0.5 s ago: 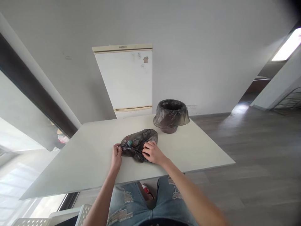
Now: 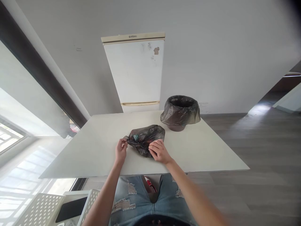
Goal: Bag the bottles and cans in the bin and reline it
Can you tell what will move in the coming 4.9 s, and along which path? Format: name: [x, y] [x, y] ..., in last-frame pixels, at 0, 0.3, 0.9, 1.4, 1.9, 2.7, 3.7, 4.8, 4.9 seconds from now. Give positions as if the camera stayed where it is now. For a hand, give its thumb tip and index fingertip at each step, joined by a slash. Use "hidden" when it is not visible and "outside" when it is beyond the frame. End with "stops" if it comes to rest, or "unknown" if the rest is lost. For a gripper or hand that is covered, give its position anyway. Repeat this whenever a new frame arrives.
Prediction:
orange drink can: hidden hidden hidden hidden hidden [142, 141] [141, 144] [104, 135] [106, 135]
left hand: [127, 142]/[126, 142] [123, 142]/[123, 142] [124, 143]/[123, 143] [129, 144]/[124, 146] [129, 152]/[131, 142] [126, 147]/[125, 139] [137, 151]/[134, 143] [111, 138]/[104, 136] [113, 139]/[105, 136]
right hand: [150, 150]/[148, 151] [149, 156]/[149, 157] [151, 148]/[148, 148] [157, 140]/[161, 147] [158, 144]/[156, 142] [165, 129]/[167, 128] [141, 149]/[141, 138] [176, 147]/[177, 146] [176, 148]/[177, 147]

